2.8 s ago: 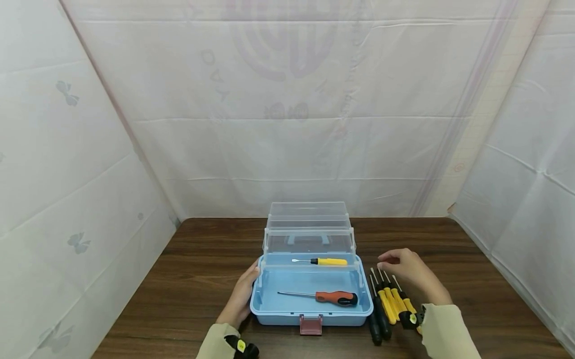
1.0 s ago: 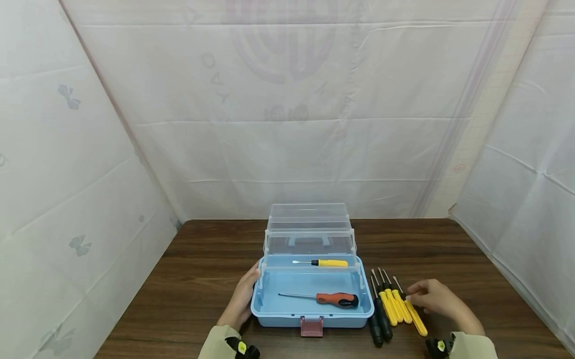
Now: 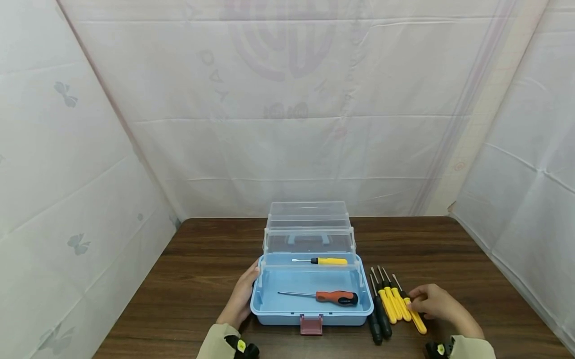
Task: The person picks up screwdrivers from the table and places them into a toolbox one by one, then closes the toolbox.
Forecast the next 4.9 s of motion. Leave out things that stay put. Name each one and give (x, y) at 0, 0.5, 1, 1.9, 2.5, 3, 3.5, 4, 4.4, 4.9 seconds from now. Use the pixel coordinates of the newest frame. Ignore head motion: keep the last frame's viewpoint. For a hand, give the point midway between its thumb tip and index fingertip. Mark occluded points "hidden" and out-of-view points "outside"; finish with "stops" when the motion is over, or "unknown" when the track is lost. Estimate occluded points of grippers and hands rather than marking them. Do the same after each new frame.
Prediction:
yellow and black screwdriver: (409, 302) (408, 299) (408, 297) (406, 294) (406, 294) (406, 292) (405, 286) (401, 278) (400, 273) (395, 266)
right hand: (402, 303) (402, 303) (402, 302) (401, 300) (400, 299) (400, 295) (400, 289) (397, 282) (395, 277) (391, 271)

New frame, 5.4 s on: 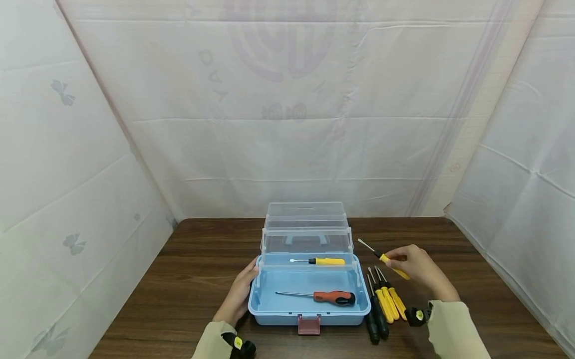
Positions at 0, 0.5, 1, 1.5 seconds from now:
yellow and black screwdriver: (385, 259) (376, 253) (367, 247) (356, 245)
right hand: (381, 263) (372, 256) (364, 252) (352, 248)

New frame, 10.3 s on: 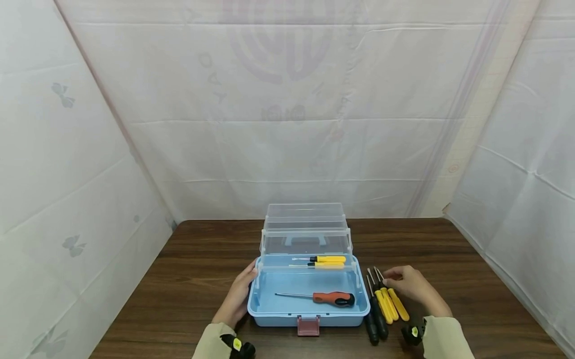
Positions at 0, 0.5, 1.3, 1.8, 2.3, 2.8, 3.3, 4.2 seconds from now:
right hand: (379, 280) (384, 287) (386, 295) (388, 296) (388, 297) (387, 297) (386, 294) (388, 288)

